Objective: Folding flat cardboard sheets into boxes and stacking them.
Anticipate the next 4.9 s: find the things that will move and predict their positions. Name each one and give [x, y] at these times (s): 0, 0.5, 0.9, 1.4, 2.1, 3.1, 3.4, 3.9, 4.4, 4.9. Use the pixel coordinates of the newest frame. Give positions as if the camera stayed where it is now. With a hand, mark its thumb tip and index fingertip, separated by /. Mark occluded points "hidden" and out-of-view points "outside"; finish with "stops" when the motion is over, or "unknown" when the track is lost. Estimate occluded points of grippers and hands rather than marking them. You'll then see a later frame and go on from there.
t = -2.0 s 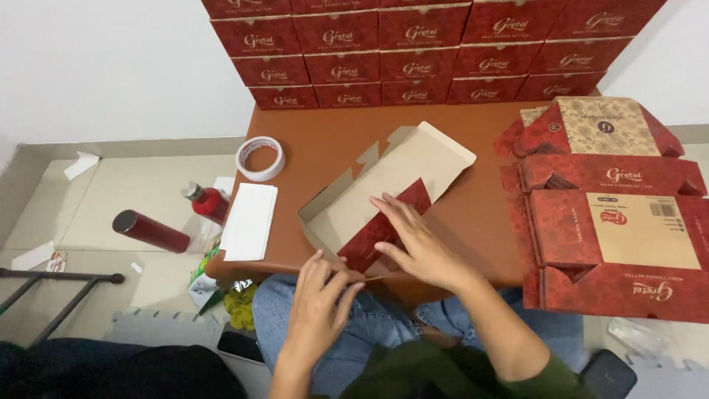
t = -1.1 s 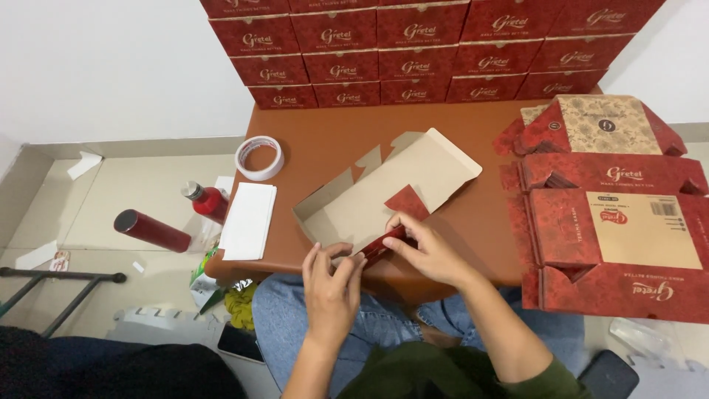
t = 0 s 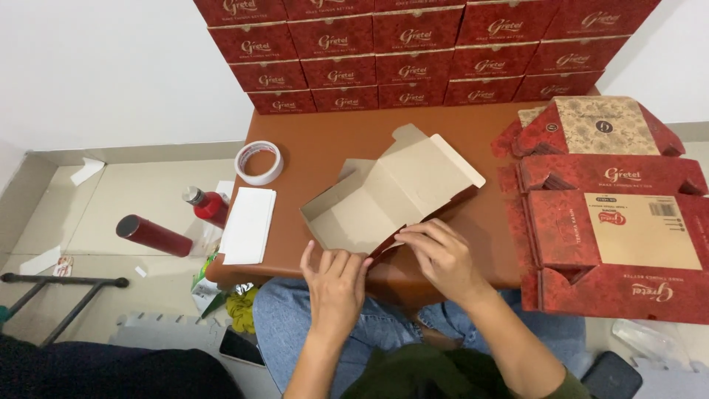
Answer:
red cardboard box with tan patterned lid: [388, 197] [387, 194] [393, 194] [397, 193] [400, 191] [408, 197] [412, 191] stops
white paper napkin: [248, 225] [248, 225] [248, 225] [248, 225] [248, 225] [235, 214] [342, 246] [404, 223] [416, 234] [415, 232]
left hand: [368, 258]/[363, 258] [362, 264]/[356, 234] [359, 264]/[340, 234] [369, 247]/[371, 236] [385, 239]/[391, 236] [231, 236]/[229, 230] [321, 270]/[330, 257] [373, 208]/[378, 195] [392, 211]/[400, 214] [386, 216]/[386, 217]
right hand: [411, 244]/[400, 236] [406, 262]/[383, 243] [447, 236]/[427, 205] [424, 261]/[413, 245] [405, 263]/[399, 247] [407, 276]/[402, 254] [394, 279]/[404, 212] [441, 211]/[440, 209] [430, 214]/[433, 225] [431, 213]/[435, 216]

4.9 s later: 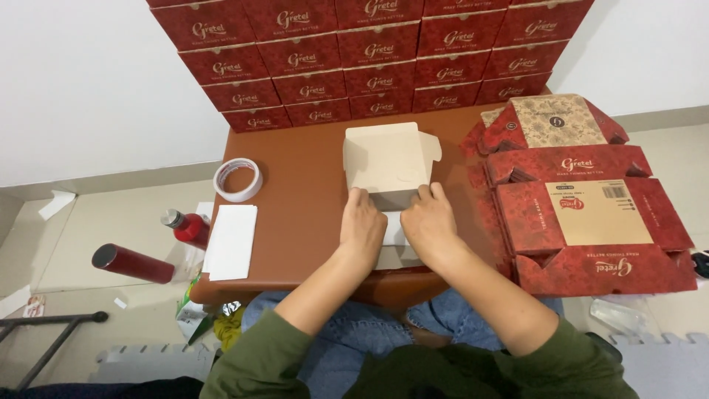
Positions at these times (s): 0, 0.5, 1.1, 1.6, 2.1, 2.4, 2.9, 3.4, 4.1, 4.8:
red cardboard box with tan patterned lid: [390, 194] [392, 196] [390, 228] [391, 228] [390, 228] [387, 225] stops
left hand: [366, 218]/[366, 220] [370, 196]/[374, 192] [337, 236]/[320, 194] [351, 252]/[348, 214] [348, 262]/[349, 230] [342, 255]/[352, 231] [353, 263]/[351, 247] [360, 251]/[357, 244] [360, 253]/[359, 250] [357, 262]/[354, 255]
right hand: [408, 213]/[413, 215] [432, 148]/[438, 116] [440, 214]/[429, 187] [440, 239]/[423, 206] [450, 236]/[437, 211] [445, 243]/[431, 222] [432, 253]/[430, 238] [435, 242]/[431, 232] [437, 235]/[431, 233] [440, 251]/[426, 232]

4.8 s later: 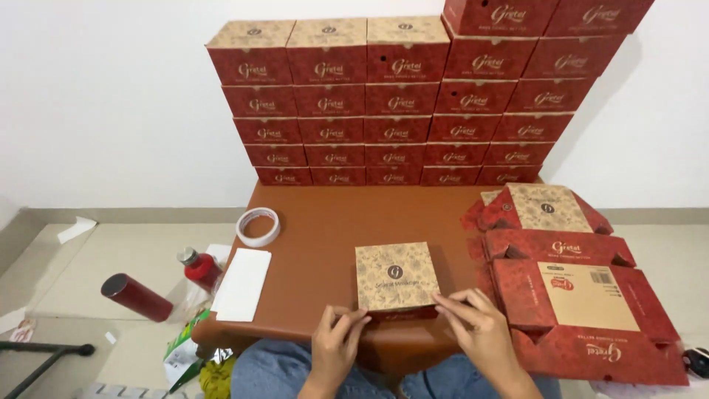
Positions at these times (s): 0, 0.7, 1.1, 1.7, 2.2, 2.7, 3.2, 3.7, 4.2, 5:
red cardboard box with tan patterned lid: [397, 280] [401, 276] [421, 72] [409, 11] [409, 12] [416, 24] [416, 24] hidden hidden hidden
flat red cardboard box sheet: [573, 273] [573, 273] [573, 273] [573, 273] [573, 273] [573, 273] [573, 273] [573, 273] [573, 273] [692, 299]
left hand: [365, 320]/[363, 312] [366, 314]/[356, 291] [370, 110]/[357, 75] [372, 48]/outside [366, 49]/outside [406, 251]/[396, 214] [419, 337]/[420, 299] [459, 318]/[465, 285] [545, 386]/[552, 345] [540, 390]/[550, 345]
right hand: [446, 317]/[434, 297] [452, 318]/[440, 301] [477, 107]/[470, 93] [449, 24]/[435, 0] [445, 15]/outside [432, 262]/[424, 211] [421, 355]/[427, 310] [494, 393]/[492, 365] [664, 376]/[678, 349] [600, 398]/[622, 353]

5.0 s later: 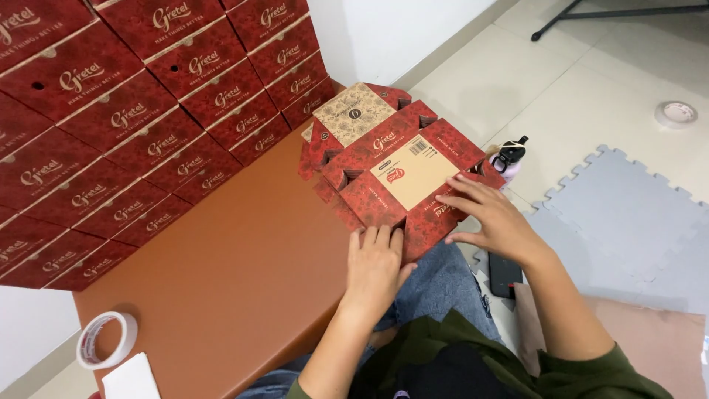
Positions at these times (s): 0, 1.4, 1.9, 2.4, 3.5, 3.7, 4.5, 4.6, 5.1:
flat red cardboard box sheet: [399, 162] [398, 162] [401, 161] [404, 161] [378, 142] [277, 201] [252, 257] [247, 260] [253, 253]
left hand: [412, 269]/[398, 233] [409, 270]/[398, 239] [413, 272]/[399, 239] [417, 273]/[397, 240] [407, 288]/[351, 242] [342, 300]/[320, 265] [254, 335]/[234, 340] [251, 328]/[226, 332] [267, 313]/[252, 291]
right hand: [446, 242]/[441, 200] [430, 258]/[423, 208] [432, 262]/[413, 230] [435, 262]/[409, 226] [476, 174]/[470, 201] [392, 216]/[392, 238] [297, 280]/[284, 274] [295, 276]/[282, 263] [284, 307]/[270, 281]

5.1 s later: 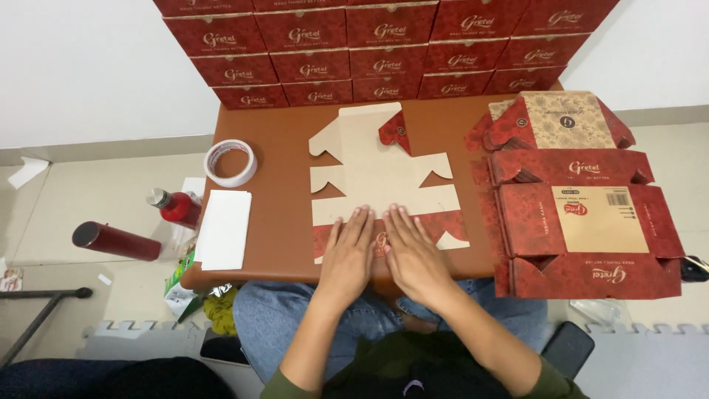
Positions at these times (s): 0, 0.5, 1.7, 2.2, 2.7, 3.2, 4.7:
flat red cardboard box sheet: [379, 183] [379, 179] [387, 191] [390, 201] [389, 206] [387, 207] [388, 212]
left hand: [374, 242]/[373, 215] [373, 239]/[369, 208] [372, 286]/[367, 230] [328, 285]/[343, 247] [323, 227]/[315, 223] [332, 226]/[317, 207] [357, 192]/[343, 168]
right hand: [387, 247]/[386, 217] [368, 163]/[392, 135] [420, 278]/[415, 236] [455, 281]/[433, 246] [451, 224]/[477, 197] [411, 226]/[411, 198] [401, 269]/[427, 233]

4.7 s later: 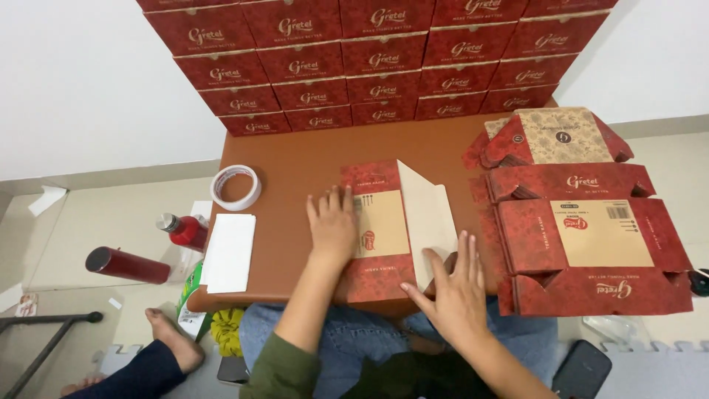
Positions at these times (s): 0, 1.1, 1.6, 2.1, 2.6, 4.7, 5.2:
flat red cardboard box sheet: [390, 229] [387, 227] [385, 225] [374, 229] [372, 240] stops
left hand: [359, 209]/[344, 186] [406, 250]/[403, 218] [422, 265]/[412, 247] [300, 261]/[299, 244] [344, 273]/[334, 242] unknown
right hand: [404, 287]/[429, 250] [441, 275]/[440, 252] [443, 254]/[436, 244] [458, 251]/[453, 235] [381, 261]/[383, 234] [381, 288]/[389, 238] [381, 291]/[390, 235]

